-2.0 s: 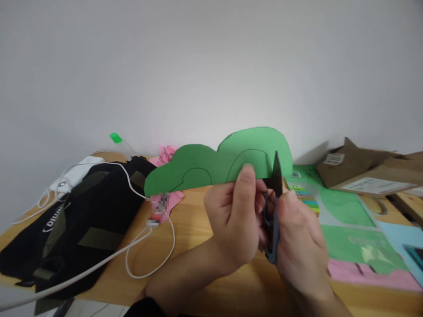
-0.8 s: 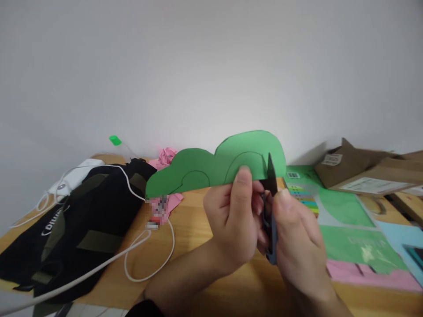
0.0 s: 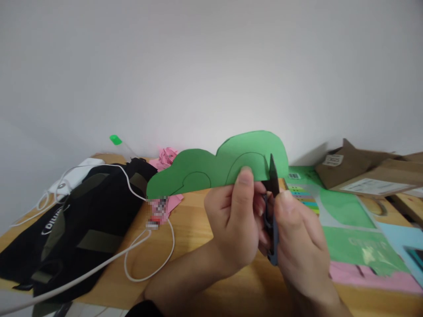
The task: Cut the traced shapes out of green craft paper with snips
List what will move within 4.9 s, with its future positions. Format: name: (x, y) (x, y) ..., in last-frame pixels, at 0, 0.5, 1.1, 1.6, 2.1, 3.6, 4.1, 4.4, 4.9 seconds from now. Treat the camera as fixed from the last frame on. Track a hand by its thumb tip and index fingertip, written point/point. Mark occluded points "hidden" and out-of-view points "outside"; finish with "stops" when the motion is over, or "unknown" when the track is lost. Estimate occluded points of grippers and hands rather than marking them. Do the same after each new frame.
folded green paper with traced shapes: (220, 167) (221, 167) (222, 165) (228, 165) (228, 165) (230, 163) (229, 166) (221, 162) (245, 156)
black-bladed snips with blue-gray handle: (273, 206) (273, 206) (277, 206) (281, 203) (281, 203) (286, 206) (287, 208) (283, 206) (354, 179)
left hand: (252, 160)/(266, 200) (248, 161)/(267, 198) (256, 159)/(275, 196) (266, 161)/(272, 212) (266, 162)/(272, 209) (262, 164)/(286, 203) (256, 169)/(282, 201) (249, 159)/(263, 196) (266, 166)/(265, 204)
right hand: (277, 188)/(268, 231) (277, 189)/(269, 232) (280, 186)/(266, 224) (285, 185)/(273, 229) (280, 189)/(274, 232) (289, 190)/(278, 229) (295, 189)/(284, 231) (285, 188)/(271, 224) (385, 155)/(322, 180)

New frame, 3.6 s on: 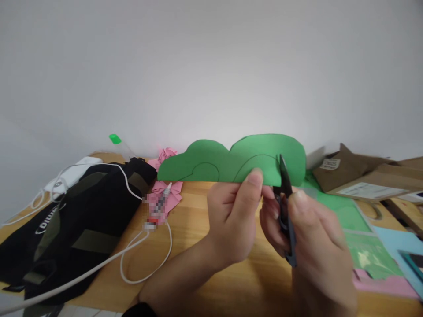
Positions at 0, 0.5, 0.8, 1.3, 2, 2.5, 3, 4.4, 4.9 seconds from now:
folded green paper with traced shapes: (231, 164) (230, 166) (222, 162) (245, 157) (256, 163) (262, 158) (229, 142) (237, 151) (238, 152)
black-bladed snips with blue-gray handle: (285, 207) (286, 209) (282, 207) (351, 181) (367, 205) (360, 208) (321, 199) (283, 205) (282, 203)
left hand: (263, 165)/(286, 204) (257, 169)/(281, 202) (250, 160)/(263, 197) (266, 168)/(265, 205) (277, 179)/(271, 218) (277, 170)/(262, 201) (252, 153)/(245, 182) (257, 163)/(262, 197) (259, 164)/(264, 199)
right hand: (288, 191)/(277, 230) (294, 191)/(283, 232) (285, 189)/(270, 224) (381, 158)/(320, 182) (291, 194)/(321, 224) (288, 192)/(314, 213) (322, 186)/(303, 223) (293, 178)/(270, 216) (291, 176)/(271, 218)

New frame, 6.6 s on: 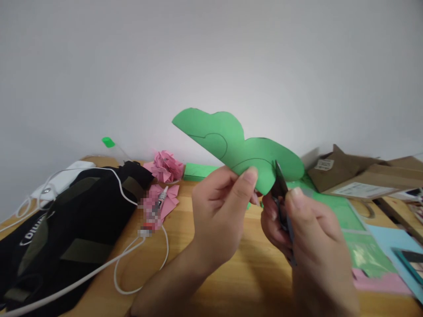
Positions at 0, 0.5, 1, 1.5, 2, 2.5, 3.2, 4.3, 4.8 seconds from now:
folded green paper with traced shapes: (238, 151) (240, 149) (244, 149) (243, 150) (244, 150) (243, 150) (257, 163) (281, 181) (285, 171)
black-bladed snips with blue-gray handle: (283, 209) (285, 211) (289, 212) (287, 210) (285, 209) (285, 210) (357, 196) (326, 200) (330, 200)
left hand: (256, 167)/(261, 206) (257, 167)/(257, 206) (259, 169)/(255, 208) (259, 168)/(257, 208) (259, 168)/(254, 207) (258, 169)/(254, 205) (271, 179)/(245, 212) (282, 197)/(249, 215) (280, 184)/(260, 207)
right hand: (284, 186)/(278, 230) (285, 188)/(278, 233) (293, 189)/(276, 229) (289, 189)/(278, 229) (288, 186)/(279, 231) (288, 188)/(285, 237) (401, 170)/(325, 204) (290, 193)/(326, 224) (288, 191)/(323, 222)

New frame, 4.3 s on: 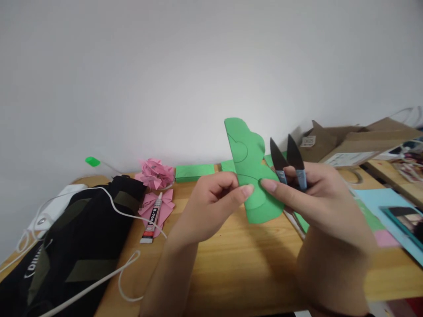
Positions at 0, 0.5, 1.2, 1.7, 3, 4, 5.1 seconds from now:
folded green paper with traced shapes: (252, 169) (254, 159) (236, 149) (193, 141) (205, 144) stops
black-bladed snips with blue-gray handle: (292, 179) (296, 178) (293, 179) hidden (248, 192) stops
left hand: (254, 184)/(228, 206) (251, 172)/(236, 197) (238, 162)/(236, 178) (204, 150)/(207, 167) (212, 157)/(221, 180) stops
right hand: (261, 178)/(296, 201) (261, 176)/(293, 199) (253, 183)/(277, 194) unknown

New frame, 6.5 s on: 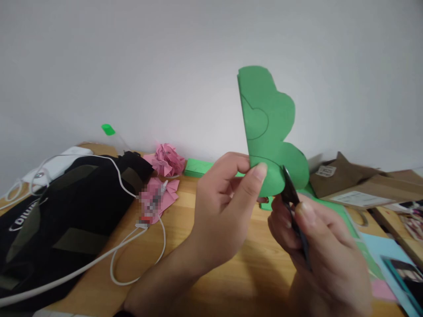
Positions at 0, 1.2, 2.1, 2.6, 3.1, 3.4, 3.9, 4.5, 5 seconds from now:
folded green paper with traced shapes: (269, 143) (271, 150) (278, 153) (278, 151) (278, 151) (280, 152) (280, 153) (281, 158) (281, 158)
left hand: (269, 163)/(267, 193) (268, 173)/(260, 198) (273, 176)/(264, 201) (271, 174)/(265, 198) (272, 175)/(263, 201) (272, 176)/(266, 200) (273, 177)/(262, 202) (271, 183)/(251, 209) (272, 188)/(251, 207)
right hand: (296, 198)/(292, 236) (298, 206)/(304, 245) (304, 203)/(303, 241) (300, 201)/(300, 241) (304, 203)/(311, 246) (300, 204)/(308, 248) (300, 204)/(310, 246) (302, 205)/(315, 248) (298, 204)/(310, 247)

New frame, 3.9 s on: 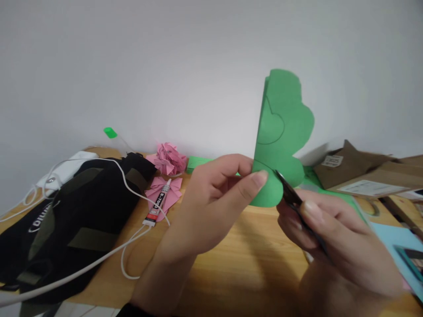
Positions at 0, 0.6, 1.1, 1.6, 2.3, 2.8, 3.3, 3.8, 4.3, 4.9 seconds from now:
folded green paper with traced shapes: (278, 146) (279, 150) (279, 151) (279, 152) (280, 156) (283, 159) (284, 160) (285, 161) (285, 162) (287, 165)
left hand: (271, 171)/(261, 197) (269, 177)/(251, 203) (271, 182)/(250, 202) (270, 183)/(251, 201) (272, 184)/(245, 205) (271, 187)/(250, 207) (272, 186)/(249, 208) (272, 188)/(251, 212) (272, 188)/(250, 213) (278, 192)/(253, 214)
right hand: (301, 197)/(312, 239) (302, 198)/(318, 240) (299, 197)/(313, 239) (298, 195)/(316, 238) (295, 198)/(307, 237) (296, 198)/(310, 236) (295, 200)/(311, 237) (297, 202)/(314, 237) (293, 201)/(314, 236) (297, 200)/(311, 235)

